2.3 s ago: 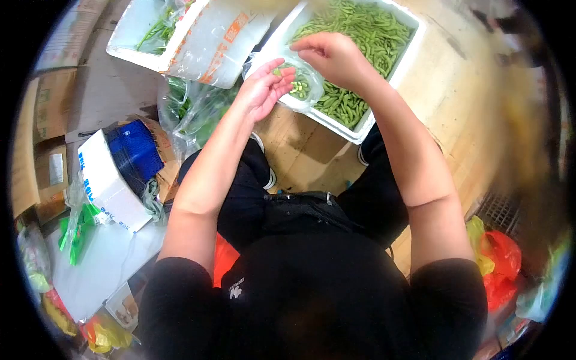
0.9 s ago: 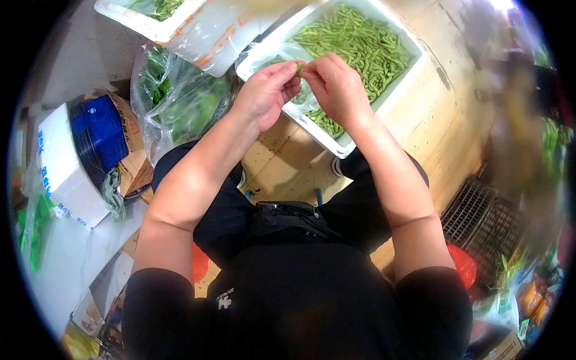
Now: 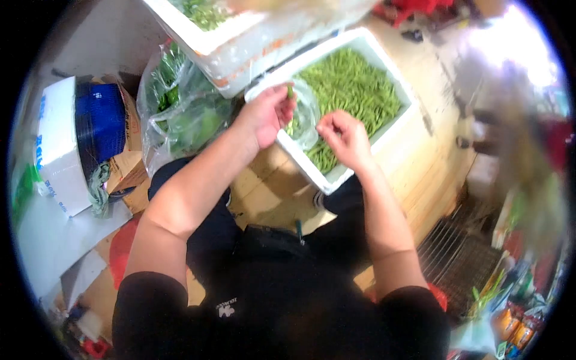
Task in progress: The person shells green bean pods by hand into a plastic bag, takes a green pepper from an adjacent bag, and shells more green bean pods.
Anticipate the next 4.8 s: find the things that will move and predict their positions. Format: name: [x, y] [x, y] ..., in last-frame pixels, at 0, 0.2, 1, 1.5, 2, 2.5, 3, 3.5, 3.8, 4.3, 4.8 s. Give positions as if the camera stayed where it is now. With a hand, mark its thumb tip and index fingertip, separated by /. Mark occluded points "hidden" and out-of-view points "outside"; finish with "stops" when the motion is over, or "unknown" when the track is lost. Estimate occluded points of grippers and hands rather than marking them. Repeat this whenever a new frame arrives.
green bean pod: [290, 92] [296, 104] hidden hidden [326, 113] [322, 118] [323, 122] [325, 125] [325, 123] [330, 121] [320, 114]
left hand: [284, 89]/[291, 87] [290, 100]/[295, 96] [248, 62]/[255, 58] [306, 97]/[311, 94] [326, 121]/[327, 110] [320, 126]/[323, 118] [318, 128]/[322, 120] [321, 131]/[321, 125] [321, 130]/[324, 125] [322, 122]/[328, 115] [313, 113]/[316, 107]
right hand: [322, 128]/[323, 127] [306, 104]/[309, 102] [234, 4]/outside [315, 107]/[312, 92] [331, 116]/[329, 107] [328, 122]/[326, 117] [330, 127]/[332, 125] [330, 128]/[333, 129] [331, 126]/[332, 127] [340, 120]/[339, 119] [319, 120]/[322, 114]

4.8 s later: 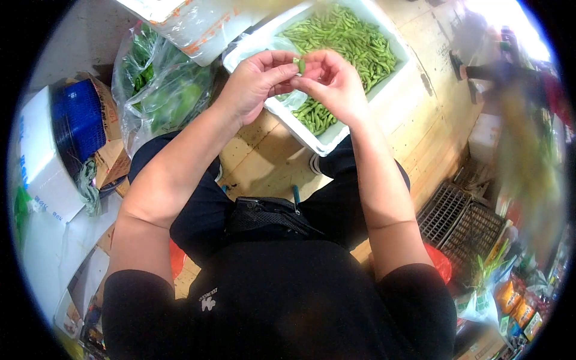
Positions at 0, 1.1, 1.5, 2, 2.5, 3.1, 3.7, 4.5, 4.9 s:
left hand: [292, 65]/[297, 58] [285, 60]/[291, 56] [282, 65]/[292, 60] [285, 69]/[296, 63] [286, 69]/[296, 63] [287, 72]/[297, 65] [291, 77]/[297, 58] [293, 74]/[296, 59] [292, 73]/[294, 67]
right hand: [300, 73]/[304, 66] [305, 70]/[310, 65] [302, 77]/[310, 77] [306, 82]/[310, 79] [307, 79]/[312, 78] [306, 80]/[313, 81] [306, 71]/[297, 74] [304, 71]/[302, 66] [311, 67]/[306, 65]

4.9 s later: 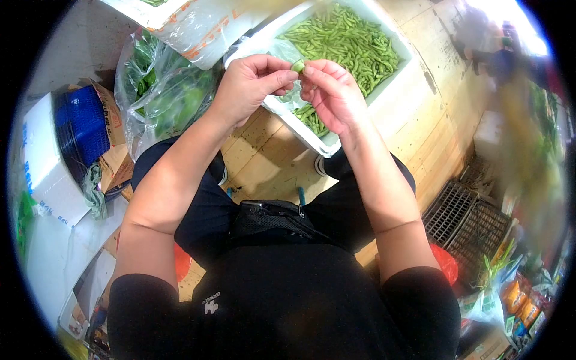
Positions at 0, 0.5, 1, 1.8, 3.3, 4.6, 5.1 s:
green bean pod: hidden hidden hidden hidden hidden [325, 60] [305, 65]
right hand: [310, 69]/[305, 67] [307, 71]/[306, 70] [301, 81]/[306, 78] [314, 68]/[312, 67] unknown

